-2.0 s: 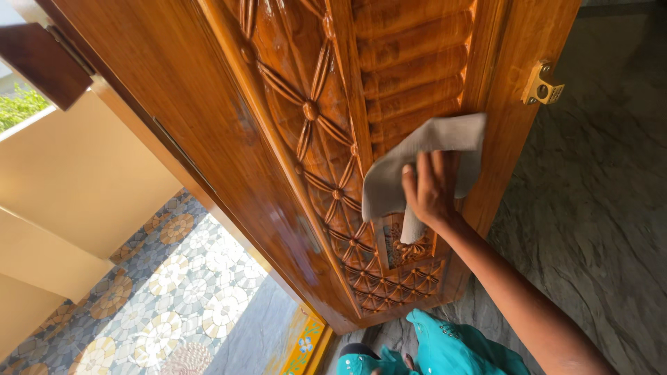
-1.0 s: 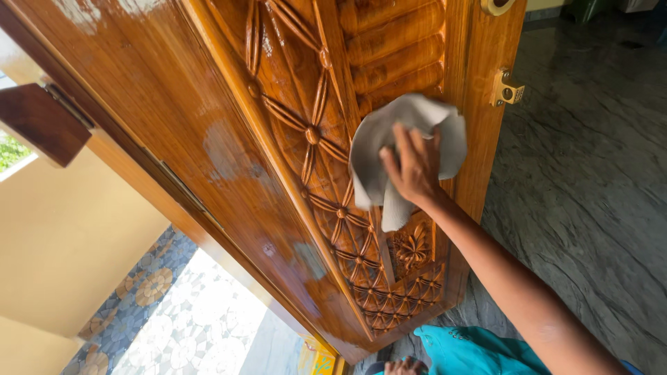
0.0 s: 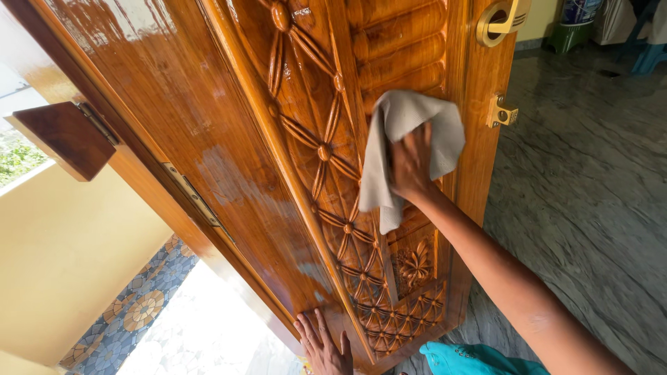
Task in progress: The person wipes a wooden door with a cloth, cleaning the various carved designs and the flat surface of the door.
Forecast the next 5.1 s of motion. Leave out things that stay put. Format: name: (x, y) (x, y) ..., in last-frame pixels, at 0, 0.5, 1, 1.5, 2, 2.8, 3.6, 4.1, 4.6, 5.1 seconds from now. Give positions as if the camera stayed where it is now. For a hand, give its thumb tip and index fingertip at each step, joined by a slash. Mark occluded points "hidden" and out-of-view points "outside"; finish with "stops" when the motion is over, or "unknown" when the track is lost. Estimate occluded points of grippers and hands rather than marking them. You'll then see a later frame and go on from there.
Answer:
grey cleaning cloth: (409, 148) (412, 126) (411, 114) (403, 108) (358, 195) (338, 278) (326, 258) (325, 266) (302, 234) (330, 234)
right hand: (377, 145)/(401, 106) (372, 124)/(402, 81) (365, 117)/(396, 72) (373, 99)/(383, 63) (331, 216)/(334, 208) (327, 287)/(321, 278) (328, 274)/(320, 271) (325, 280)/(312, 277) (304, 246)/(298, 243) (317, 252)/(308, 232)

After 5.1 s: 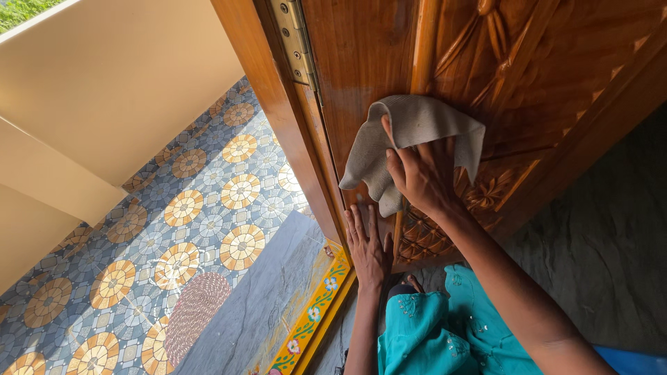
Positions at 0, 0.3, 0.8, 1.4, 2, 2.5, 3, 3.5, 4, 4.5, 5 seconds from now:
grey cleaning cloth: (411, 142) (401, 188) (400, 190) (395, 207) (382, 211) (383, 204) (378, 208) (381, 214) (420, 197) (430, 189) (407, 186)
left hand: (390, 234)/(370, 207) (389, 236)/(372, 214) (390, 233)/(374, 212) (385, 231)/(359, 207) (349, 232)/(331, 219) (344, 236)/(365, 226) (343, 235)/(365, 227) (344, 235)/(365, 229) (342, 238)/(359, 233) (358, 236)/(354, 233) (367, 232)/(360, 225)
right hand: (388, 159)/(386, 132) (385, 197)/(389, 188) (388, 204)/(372, 186) (392, 223)/(383, 214) (387, 227)/(376, 220) (384, 221)/(380, 215) (378, 227)/(380, 224) (385, 227)/(372, 219) (409, 203)/(407, 181) (412, 198)/(414, 169) (389, 199)/(389, 182)

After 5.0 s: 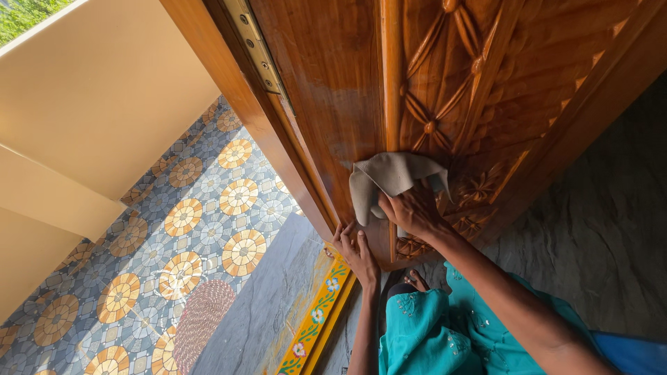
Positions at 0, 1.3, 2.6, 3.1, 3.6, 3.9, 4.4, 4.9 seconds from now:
grey cleaning cloth: (396, 181) (410, 164) (440, 159) (450, 168) (465, 151) (506, 129) (471, 142) (478, 153)
left hand: (360, 230)/(354, 224) (383, 235)/(366, 210) (384, 236)/(367, 212) outside outside outside (400, 107)/(400, 77) (392, 115)/(391, 90)
right hand: (379, 196)/(378, 179) (389, 166)/(397, 136) (416, 170)/(428, 133) (435, 182)/(434, 149) (439, 159)/(449, 128) (475, 144)/(495, 107) (446, 158)/(448, 131) (453, 161)/(456, 134)

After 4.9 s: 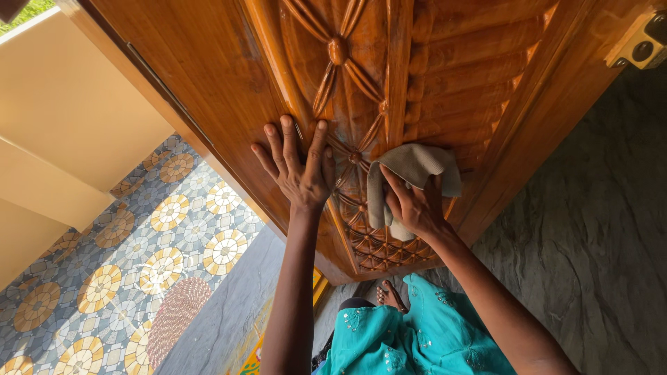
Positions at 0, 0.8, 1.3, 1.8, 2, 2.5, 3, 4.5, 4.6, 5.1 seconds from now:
grey cleaning cloth: (413, 182) (405, 181) (479, 164) (407, 176) (456, 156) (515, 140) (514, 157) (446, 166) (477, 163) (495, 132)
left hand: (324, 145)/(320, 122) (319, 147)/(312, 124) (318, 149)/(308, 125) (319, 148)/(308, 125) (318, 149)/(307, 126) (317, 148)/(307, 125) (317, 148)/(309, 125) (471, 169)/(476, 137) (504, 168)/(522, 127) (493, 121)/(525, 90)
right hand: (392, 187)/(392, 163) (385, 192)/(386, 166) (462, 158)/(498, 124) (385, 188)/(383, 163) (434, 153)/(451, 123) (489, 132)/(545, 98) (488, 138)/(552, 118) (558, 150)/(538, 150) (555, 148)/(533, 149) (550, 145)/(527, 155)

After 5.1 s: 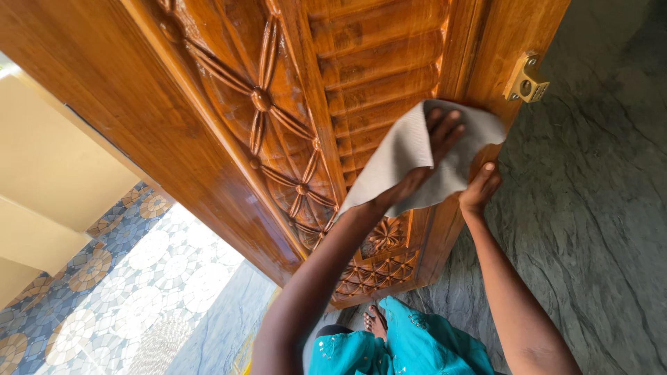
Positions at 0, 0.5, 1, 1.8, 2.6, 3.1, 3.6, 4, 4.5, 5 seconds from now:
grey cleaning cloth: (429, 156) (285, 159) (240, 193) (317, 135) (254, 174) (284, 139) (352, 214) (341, 189) (292, 115) (202, 179)
left hand: (429, 146)/(448, 118) (301, 160)/(284, 123) (262, 179)/(238, 150) (342, 139)/(332, 102) (270, 159)/(229, 128) (326, 132)/(301, 87) (346, 186)/(376, 183) (350, 184)/(361, 157) (320, 116)/(304, 67) (246, 161)/(190, 137)
right hand: (493, 165)/(479, 174) (492, 162)/(480, 168) (428, 179)/(460, 144) stops

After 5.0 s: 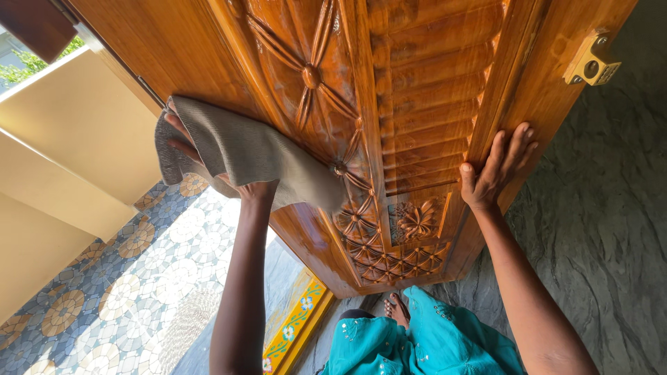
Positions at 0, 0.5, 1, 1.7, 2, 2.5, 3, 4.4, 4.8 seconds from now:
grey cleaning cloth: (242, 154) (278, 107) (363, 136) (369, 213) (371, 186) (407, 105) (528, 83) (267, 162) (292, 212)
left hand: (284, 139)/(233, 113) (324, 83)/(271, 36) (394, 133)/(393, 96) (380, 213)/(403, 198) (378, 185)/(401, 162) (423, 101)/(431, 48) (582, 71)/(620, 9) (285, 150)/(275, 130) (304, 202)/(270, 186)
right hand: (468, 165)/(505, 131) (467, 167)/(505, 134) (469, 168)/(507, 134) (469, 169)/(507, 134) (468, 168)/(505, 134) (467, 174)/(503, 136) (461, 173)/(479, 150) (470, 169)/(509, 135) (470, 169)/(509, 135)

